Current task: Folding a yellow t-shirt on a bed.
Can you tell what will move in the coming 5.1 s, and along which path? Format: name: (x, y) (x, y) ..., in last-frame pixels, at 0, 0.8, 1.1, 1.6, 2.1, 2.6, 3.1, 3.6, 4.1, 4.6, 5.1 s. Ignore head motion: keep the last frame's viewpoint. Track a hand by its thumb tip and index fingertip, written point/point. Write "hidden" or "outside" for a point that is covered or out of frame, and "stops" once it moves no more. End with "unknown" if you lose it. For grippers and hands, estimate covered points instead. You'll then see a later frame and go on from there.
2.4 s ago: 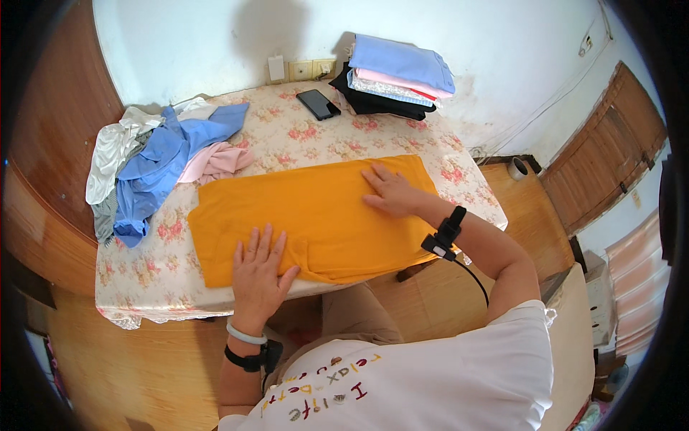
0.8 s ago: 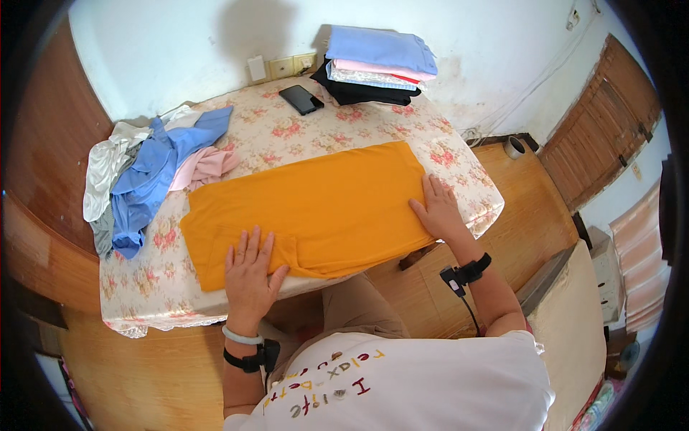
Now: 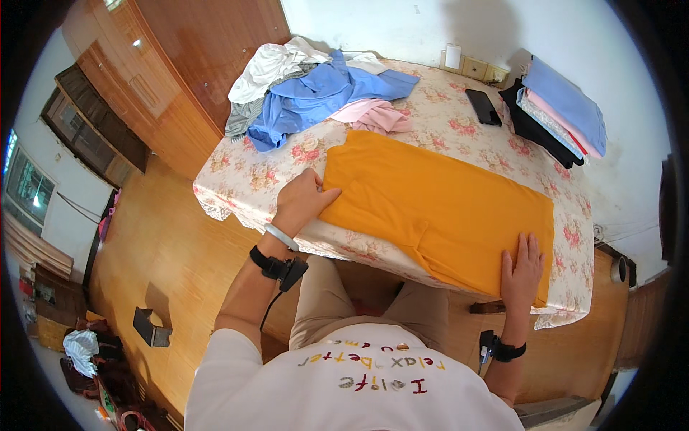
yellow t-shirt: (439, 211) (452, 213) (475, 227) stops
left hand: (336, 190)/(316, 180) (373, 179)/(375, 159) (433, 224)/(436, 191) (420, 226)/(421, 192) (404, 259)/(409, 235) (368, 368)/(362, 356) outside outside outside outside (421, 262)/(435, 232)
right hand: (508, 253)/(525, 236) (507, 254)/(524, 237) (506, 255)/(523, 238) (506, 255)/(523, 238) (507, 255)/(524, 238) (474, 251)/(489, 231) unknown

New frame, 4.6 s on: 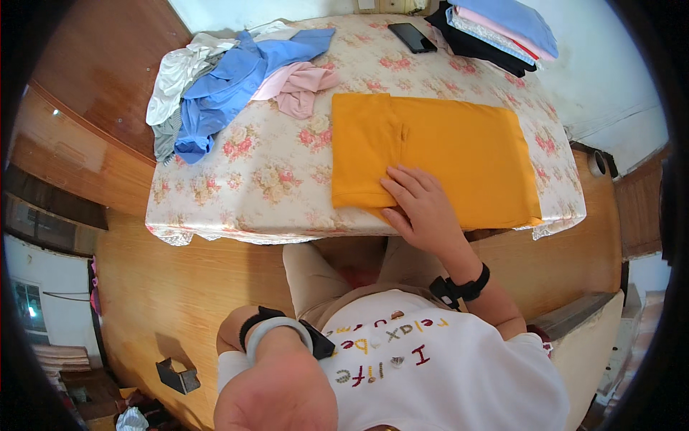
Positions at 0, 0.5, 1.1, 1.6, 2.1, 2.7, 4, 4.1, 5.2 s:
yellow t-shirt: (436, 161) (438, 162) (431, 162) (437, 161) (433, 162) (409, 159) stops
left hand: outside (394, 221)/(398, 185) (380, 202)/(375, 164) (375, 207)/(370, 169) unknown
right hand: (387, 211)/(388, 181) (385, 214)/(387, 181) (516, 195)/(531, 176) (534, 210)/(530, 219) (530, 179)/(531, 182) (437, 218)/(443, 207) (442, 98)/(443, 94) (442, 96)/(444, 94) (426, 100)/(427, 97)

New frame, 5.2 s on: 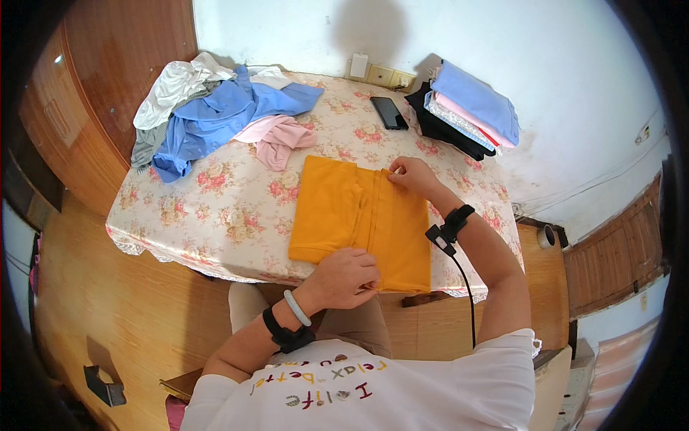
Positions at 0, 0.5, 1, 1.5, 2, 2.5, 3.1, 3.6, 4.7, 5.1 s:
yellow t-shirt: (364, 221) (364, 222) (365, 225) (367, 223) (361, 220) (362, 217) (383, 221) (353, 227) (352, 223) (354, 238)
left hand: (375, 291)/(369, 284) (376, 291)/(371, 285) (375, 293)/(368, 287) (376, 291)/(369, 283) (417, 293)/(425, 282) (421, 287)/(423, 282) (440, 293)/(438, 287) (317, 276)/(324, 267) (330, 254)/(315, 241) (301, 228)/(295, 210)
right hand: (390, 173)/(392, 171) (412, 174)/(406, 179) (420, 165)/(404, 176) (430, 184)/(430, 195) (414, 190)/(422, 197) (416, 180)/(421, 180) (438, 167)/(436, 162) (346, 148)/(345, 143) (345, 168)/(353, 158) (417, 197)/(421, 191)

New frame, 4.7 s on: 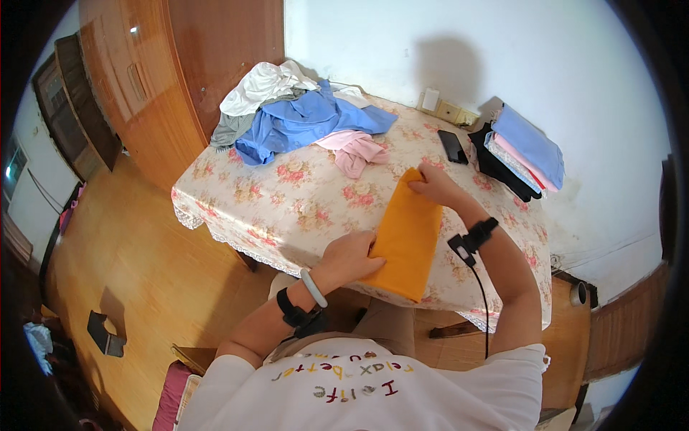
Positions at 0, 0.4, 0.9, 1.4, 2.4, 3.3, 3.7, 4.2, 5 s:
yellow t-shirt: (407, 237) (410, 246) (382, 244) (383, 245) (381, 251) (379, 247) (378, 247) (380, 248) (391, 221)
left hand: (384, 258)/(372, 246) (366, 228)/(364, 212) (344, 201)/(337, 188) (371, 242)/(371, 211) (372, 244)/(368, 211) (354, 234)/(353, 208) (403, 267)/(401, 236) (365, 245)/(361, 215) (194, 362)/(261, 216)
right hand: (408, 188)/(416, 181) (468, 220)/(472, 216) (448, 243)/(454, 236) (390, 251)/(406, 225) (422, 250)/(437, 230) (400, 255)/(416, 230) (422, 255)/(438, 234) unknown

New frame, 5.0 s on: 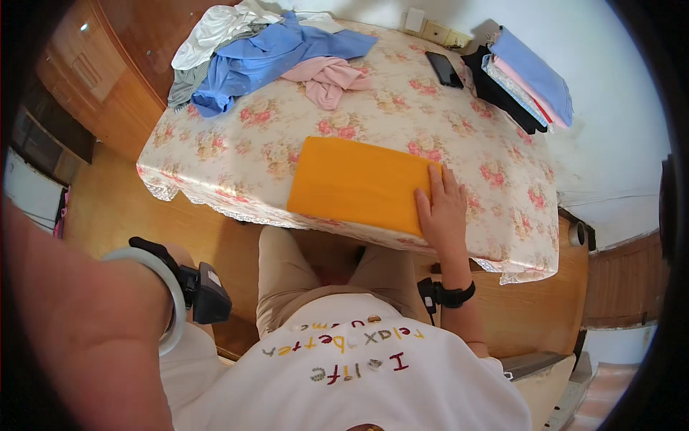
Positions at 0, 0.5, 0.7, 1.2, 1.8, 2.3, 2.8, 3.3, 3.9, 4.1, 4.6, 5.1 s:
yellow t-shirt: (368, 184) (368, 184) (368, 184) (368, 184) (368, 184) (368, 184) (368, 184) (368, 184) (368, 184) (368, 184) (395, 164) (403, 168)
right hand: (421, 192)/(436, 167) (421, 196)/(437, 171) (422, 198)/(439, 174) (419, 201)/(437, 175) (417, 199)/(435, 174) (420, 199)/(437, 174) (422, 198)/(437, 173) (422, 197)/(438, 173) (422, 196)/(439, 172) (420, 195)/(437, 172) (418, 197)/(436, 174) (357, 196)/(372, 163)

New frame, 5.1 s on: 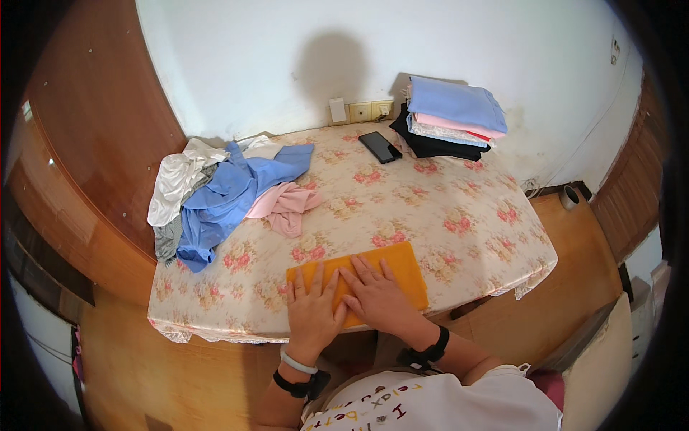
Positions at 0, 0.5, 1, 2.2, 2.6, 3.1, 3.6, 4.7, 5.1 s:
left hand: (346, 302)/(335, 272) (342, 302)/(330, 273) (368, 299)/(356, 268) (340, 292)/(324, 264) (333, 291)/(320, 264) (324, 291)/(316, 267) (381, 297)/(370, 271) (327, 289)/(316, 265) (328, 289)/(316, 264)
right hand: (345, 300)/(347, 267) (389, 276)/(397, 247) (390, 276)/(396, 247) (395, 275)/(400, 247) (362, 288)/(366, 256) (372, 286)/(377, 254) (391, 274)/(395, 246) (339, 303)/(338, 270) (389, 276)/(395, 247)

